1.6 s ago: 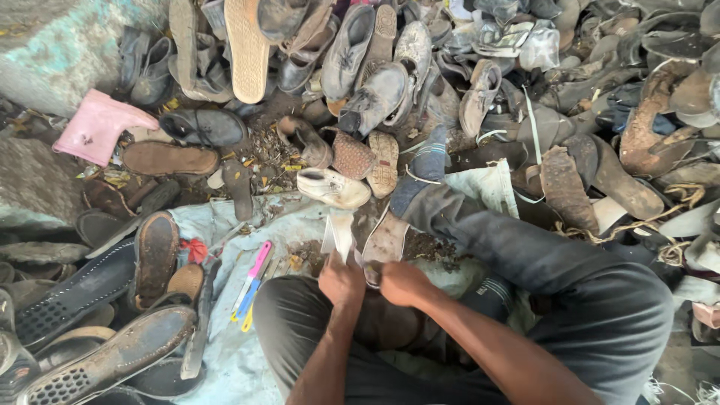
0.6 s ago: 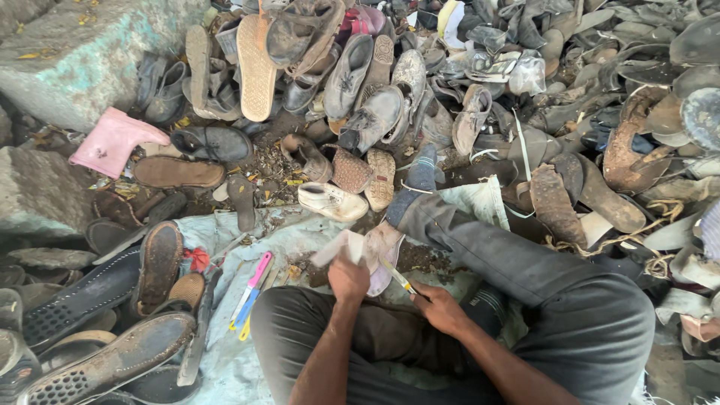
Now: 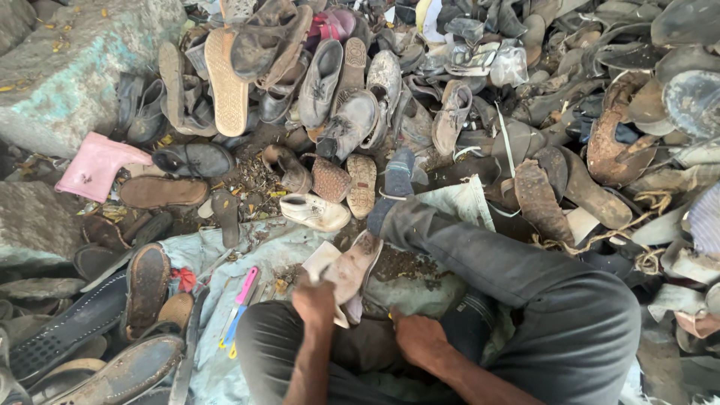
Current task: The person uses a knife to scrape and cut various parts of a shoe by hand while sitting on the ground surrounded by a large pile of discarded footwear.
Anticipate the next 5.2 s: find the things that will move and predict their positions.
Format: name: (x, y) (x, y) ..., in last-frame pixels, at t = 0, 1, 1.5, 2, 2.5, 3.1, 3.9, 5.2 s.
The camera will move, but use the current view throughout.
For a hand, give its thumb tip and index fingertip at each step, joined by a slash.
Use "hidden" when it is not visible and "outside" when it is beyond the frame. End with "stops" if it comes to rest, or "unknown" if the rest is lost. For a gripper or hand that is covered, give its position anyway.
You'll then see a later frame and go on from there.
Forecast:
knife with yellow and black handle: (391, 315) (384, 318) (391, 316) (428, 259) (385, 264) (405, 278) (398, 275) (398, 297)
white shoe with pale pink sole: (347, 273) (340, 251) (214, 143) (353, 208) (337, 258) (361, 249) (362, 262) hidden
left hand: (322, 277)/(317, 272) (315, 208)/(312, 200) (214, 128)/(216, 126) (364, 254)/(357, 242) (304, 268)/(308, 264) (348, 209)/(327, 207) (357, 289)/(369, 270) (0, 369)/outside
right hand: (399, 328)/(396, 313) (395, 339)/(394, 314) (396, 331)/(392, 308) (409, 268)/(409, 274) (363, 281)/(365, 272) (406, 305)/(404, 306) (390, 291)/(385, 272) (402, 323)/(411, 321)

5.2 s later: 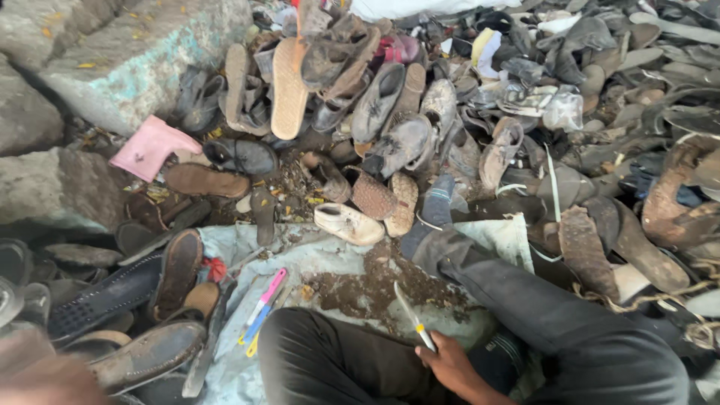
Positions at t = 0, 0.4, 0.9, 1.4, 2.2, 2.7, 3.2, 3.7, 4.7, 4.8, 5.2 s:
knife with yellow and black handle: (417, 323) (418, 328) (416, 319) (436, 299) (411, 296) (418, 306) (413, 307) (404, 305) (406, 321) (405, 322) (402, 328)
cream lace-up shoe: (349, 224) (353, 225) (363, 274) (387, 265) (390, 270) (392, 270) (389, 272) stops
left hand: (37, 327)/(10, 319) (337, 225)/(337, 209) (348, 296)/(337, 284) (380, 276)/(376, 273) (394, 297)/(390, 292) (395, 302)/(394, 297) (387, 298)/(388, 298) (384, 291)/(382, 293) stops
right hand: (418, 350)/(427, 350) (421, 350)/(425, 346) (416, 340)/(419, 340) (439, 322)/(440, 317) (426, 315)/(424, 298) (434, 330)/(434, 309) (430, 335)/(426, 305) (423, 336)/(420, 314) (411, 330)/(408, 334) (410, 335)/(405, 336) (407, 345)/(404, 354)

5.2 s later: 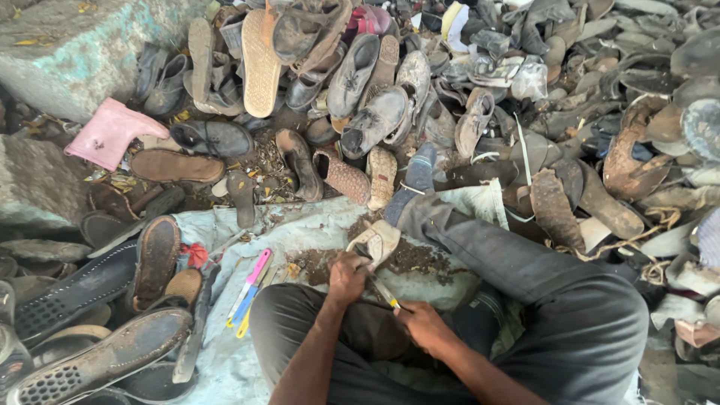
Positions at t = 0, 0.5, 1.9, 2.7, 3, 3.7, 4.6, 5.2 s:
knife with yellow and black handle: (389, 298) (411, 303) (426, 279) (401, 260) (398, 263) (421, 293) (416, 306) (405, 287)
cream lace-up shoe: (374, 245) (383, 245) (383, 240) (384, 241) (384, 241) (386, 244) (397, 245) (403, 251)
left hand: (372, 266)/(369, 263) (392, 276)/(391, 272) (392, 262)/(390, 257) (393, 264)/(390, 259) (393, 264)/(391, 262) (400, 266)/(394, 265) (407, 254)/(411, 252) (398, 240)/(405, 241)
right hand: (395, 313)/(393, 322) (418, 315)/(415, 313) (433, 290)/(430, 276) (410, 274)/(405, 257) (410, 277)/(405, 262) (428, 299)/(425, 297) (415, 316)/(415, 317) (402, 291)/(405, 292)

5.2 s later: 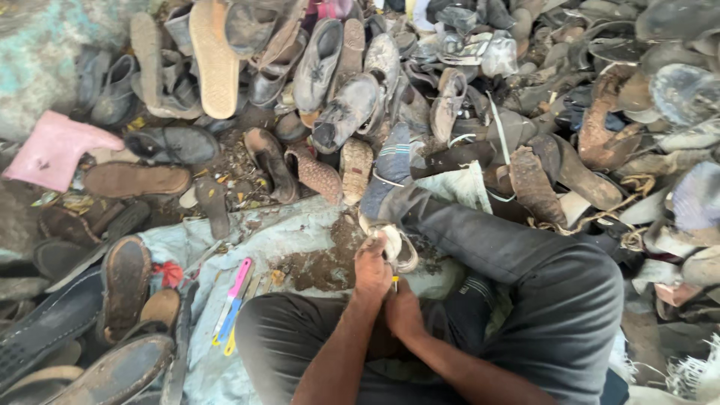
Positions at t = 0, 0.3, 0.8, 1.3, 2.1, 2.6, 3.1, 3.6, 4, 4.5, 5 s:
knife with yellow and black handle: (395, 279) (398, 280) (410, 288) (407, 287) (406, 273) (394, 270) (391, 284) (400, 268) (392, 259) (385, 263) (380, 267)
cream lace-up shoe: (389, 243) (392, 241) (392, 243) (363, 249) (344, 250) (344, 251) (341, 250) (355, 258) (357, 245) stops
left hand: (382, 232)/(390, 233) (381, 229)/(390, 227) (389, 249)/(391, 238) (388, 276)/(390, 268) (381, 240)/(373, 244) (380, 243)/(370, 250) (375, 236)/(369, 243) (374, 221)/(370, 225) (384, 249)/(379, 241) (372, 246)/(370, 240) (368, 246)/(368, 240)
right hand: (392, 283)/(395, 283) (392, 296)/(398, 294) (403, 299)/(409, 292) (403, 296)/(404, 301) (404, 280)/(406, 271) (395, 282)/(398, 276) (388, 286)/(390, 283) (394, 270)/(395, 264) (386, 265)/(387, 260) (387, 275)/(389, 274) (381, 278)/(384, 278)

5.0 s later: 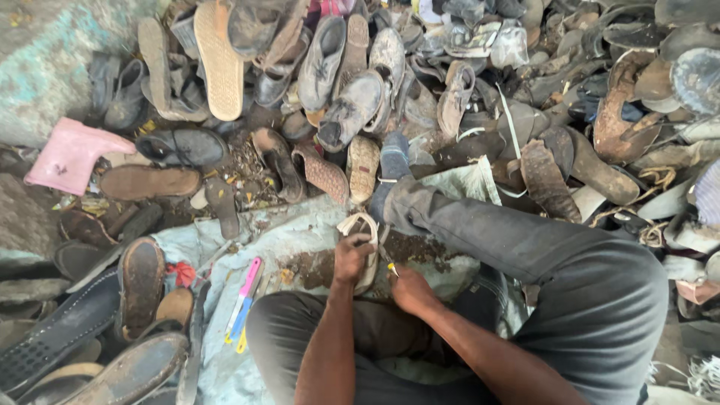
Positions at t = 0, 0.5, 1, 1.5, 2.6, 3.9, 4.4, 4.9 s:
knife with yellow and black handle: (389, 264) (388, 276) (399, 286) (408, 267) (405, 287) (399, 282) (399, 293) (390, 248)
cream lace-up shoe: (361, 245) (360, 245) (364, 237) (368, 241) (370, 249) (369, 252) (361, 256) (365, 262)
left hand: (377, 244)/(376, 238) (371, 243)/(376, 238) (385, 247)/(370, 234) (383, 234)/(369, 237) (372, 233)/(366, 239) (353, 236)/(362, 234) (366, 241)/(351, 217) (369, 244)/(360, 241)
right hand: (390, 276)/(394, 275) (391, 288)/(390, 287) (399, 299)/(403, 294) (408, 276)/(412, 274) (408, 303)/(411, 310) (394, 299)/(403, 296) (403, 309)/(406, 289) (391, 259)/(385, 236)

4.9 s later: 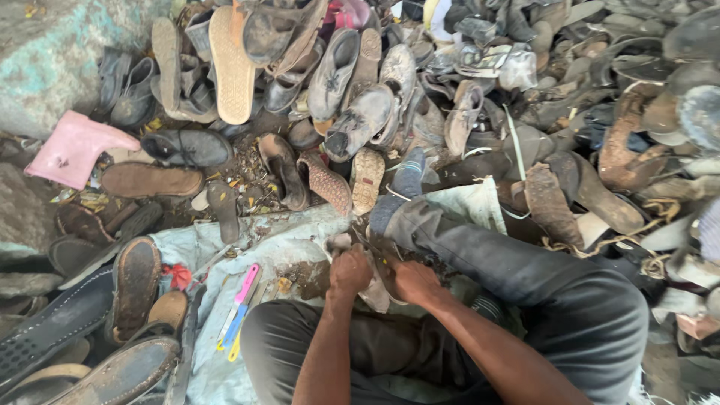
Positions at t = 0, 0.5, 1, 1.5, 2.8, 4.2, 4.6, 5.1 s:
knife with yellow and black handle: (389, 261) (390, 268) (391, 293) (412, 303) (407, 294) (407, 304) (401, 300) hidden
cream lace-up shoe: (362, 273) (363, 281) (360, 297) (372, 323) (342, 251) (348, 244) (346, 236) outside
brown shoe sole with cream rim: (385, 258) (383, 256) (388, 263) (395, 270) (375, 267) stops
left hand: (368, 256)/(359, 252) (368, 265)/(358, 259) (359, 274)/(345, 261) (383, 317)/(376, 308) (381, 311)/(376, 258) (341, 267)/(328, 253) (339, 255)/(334, 249) (648, 198)/(650, 157)
right hand: (390, 272)/(384, 249) (396, 283)/(390, 271) (404, 309)/(404, 308) (427, 315)/(413, 299) (416, 307)/(408, 288) (414, 316)/(408, 298) (408, 313)/(402, 298) (406, 306)/(401, 292)

